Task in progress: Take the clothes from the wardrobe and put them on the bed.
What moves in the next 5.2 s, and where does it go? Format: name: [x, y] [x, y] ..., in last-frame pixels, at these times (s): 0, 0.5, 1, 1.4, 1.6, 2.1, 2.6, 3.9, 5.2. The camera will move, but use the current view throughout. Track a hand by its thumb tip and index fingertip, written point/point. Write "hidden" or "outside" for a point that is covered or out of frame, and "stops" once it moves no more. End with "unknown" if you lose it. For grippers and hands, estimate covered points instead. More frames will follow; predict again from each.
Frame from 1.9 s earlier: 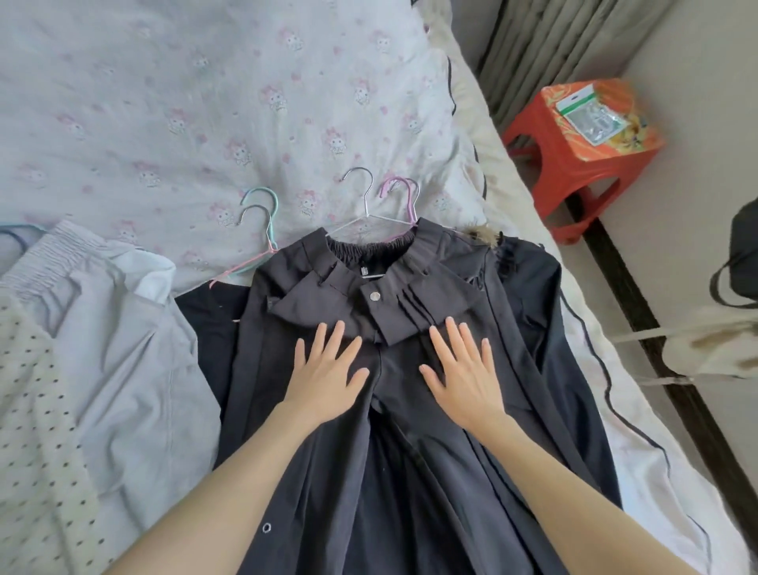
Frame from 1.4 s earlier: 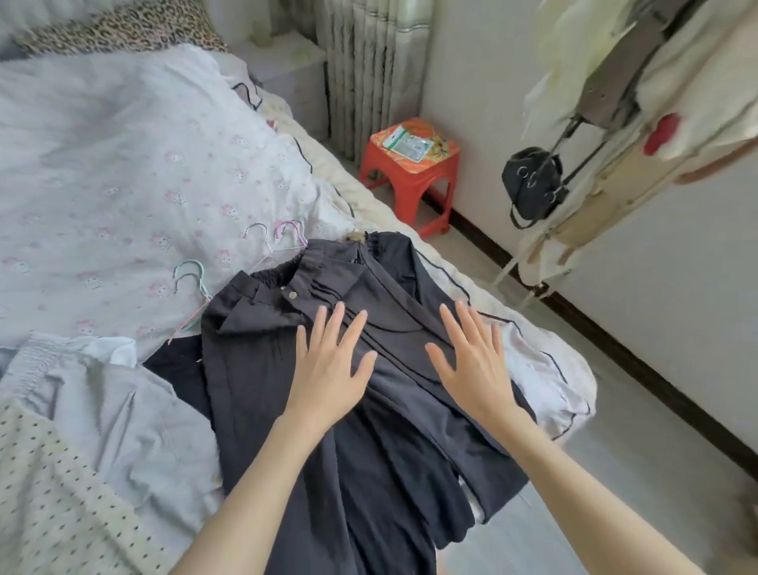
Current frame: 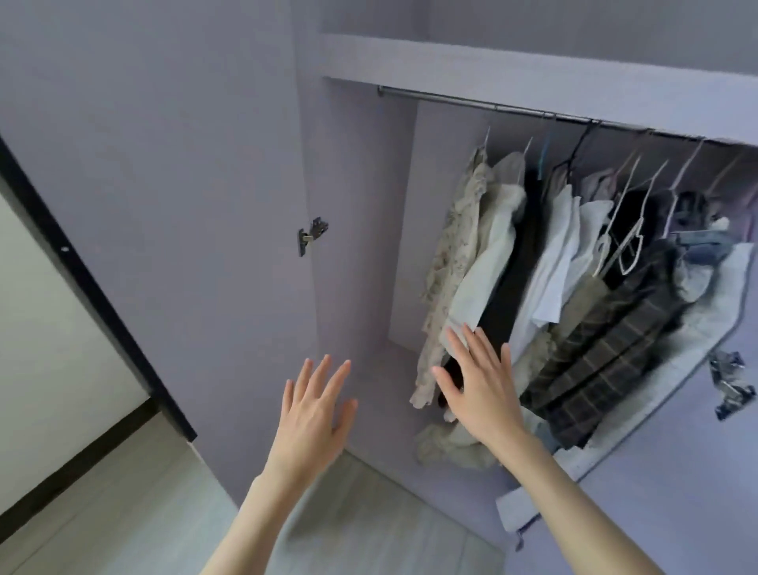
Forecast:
cream patterned button shirt on hanger: [454, 261] [454, 261] [454, 261] [458, 270] [455, 266] [442, 248] [405, 312] [328, 389] hidden
left hand: [351, 400]/[346, 360] [408, 274]/[410, 256] [472, 206]/[466, 190] [480, 195]/[483, 181] [472, 192]/[480, 180] [462, 171]/[470, 157] [426, 235]/[430, 220] [262, 335]/[259, 336] unknown
right hand: [440, 367]/[447, 322] [471, 267]/[485, 248] [503, 201]/[510, 175] [505, 214]/[513, 211] [505, 212]/[512, 208] [502, 202]/[504, 203] [423, 204]/[423, 218] [333, 288]/[328, 301] unknown

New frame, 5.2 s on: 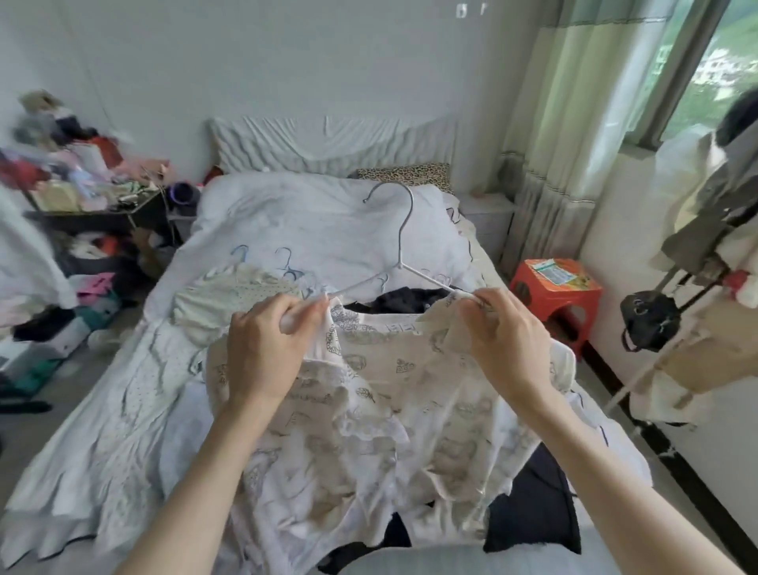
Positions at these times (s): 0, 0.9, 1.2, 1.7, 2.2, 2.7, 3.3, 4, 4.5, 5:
cream patterned button shirt on hanger: [385, 427] [338, 296] [348, 298] [349, 342] [348, 365] stops
left hand: [327, 302]/[305, 326] [309, 241]/[307, 246] [320, 247]/[317, 253] [329, 291]/[324, 294] [327, 320]/[326, 316] [332, 334]/[334, 321] [413, 359]/[435, 348] outside unknown
right hand: [465, 296]/[466, 300] [381, 237]/[386, 246] [378, 247]/[382, 253] [378, 293]/[381, 297] [373, 324]/[377, 313] [377, 326]/[387, 308] [463, 410]/[500, 401] unknown

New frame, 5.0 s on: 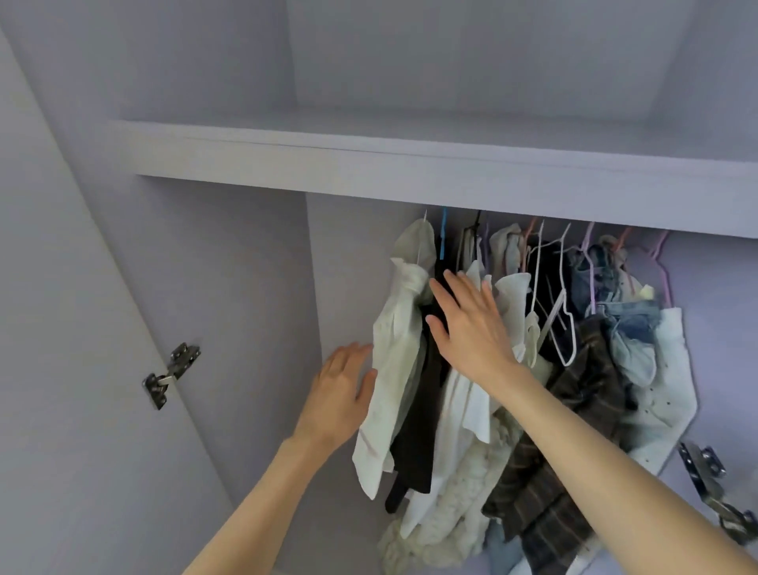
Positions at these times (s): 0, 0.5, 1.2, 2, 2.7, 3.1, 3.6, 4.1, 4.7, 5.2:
white pleated skirt on hanger: [393, 362] [404, 379] [381, 368] [306, 545] outside outside hidden hidden hidden hidden
left hand: [372, 368]/[370, 338] [423, 296]/[410, 278] [379, 280]/[374, 275] [218, 472]/[226, 450] outside unknown
right hand: [431, 313]/[436, 281] [449, 288]/[448, 256] [429, 275]/[424, 259] [284, 414]/[289, 434] outside unknown

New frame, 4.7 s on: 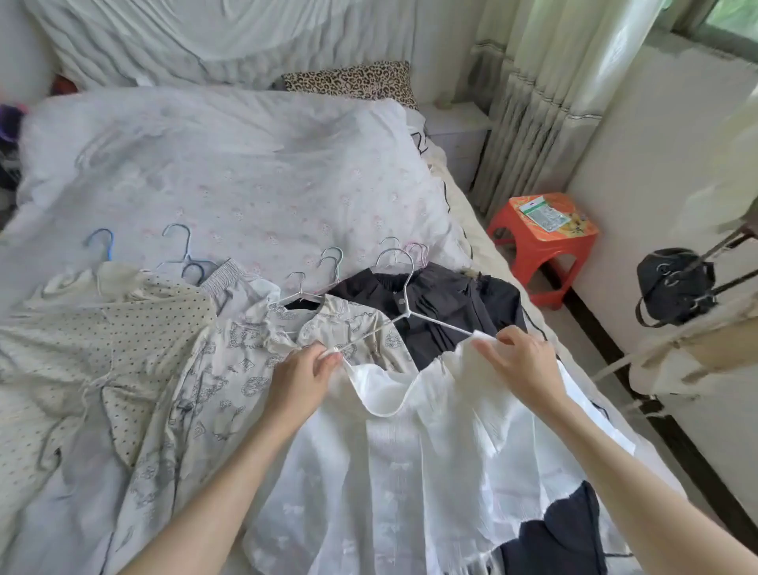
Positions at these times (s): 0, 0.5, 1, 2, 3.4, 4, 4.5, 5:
white pleated skirt on hanger: [415, 462] [409, 371] stops
left hand: [333, 351]/[327, 360] [366, 271]/[358, 279] [397, 306]/[391, 292] [410, 428]/[420, 404] unknown
right hand: [478, 337]/[498, 350] [455, 271]/[469, 282] [440, 308]/[448, 298] [498, 440]/[519, 411] unknown

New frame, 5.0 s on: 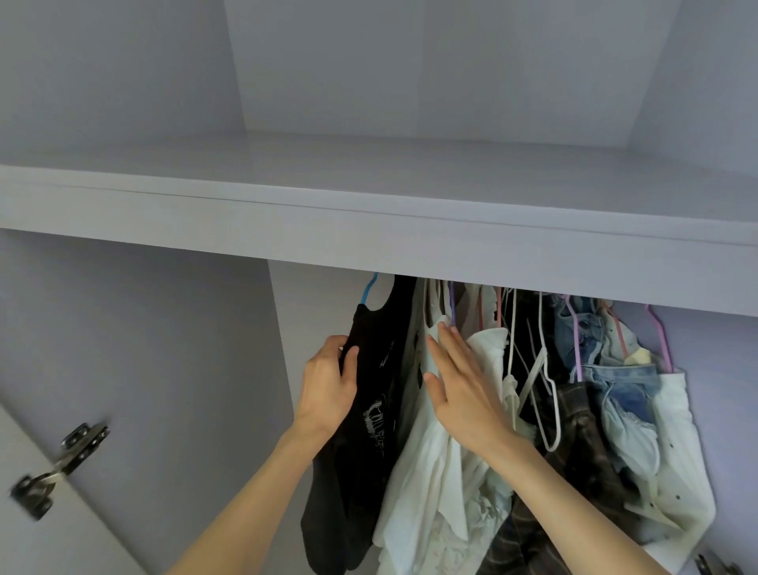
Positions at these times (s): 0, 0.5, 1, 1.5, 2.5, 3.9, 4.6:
black T-shirt on blue hanger: [361, 433] [325, 443] outside outside hidden hidden hidden
left hand: [352, 345]/[349, 336] [296, 369]/[299, 359] outside outside unknown
right hand: [424, 368]/[429, 325] [360, 356]/[362, 326] [229, 440]/[222, 459] [215, 555]/outside unknown

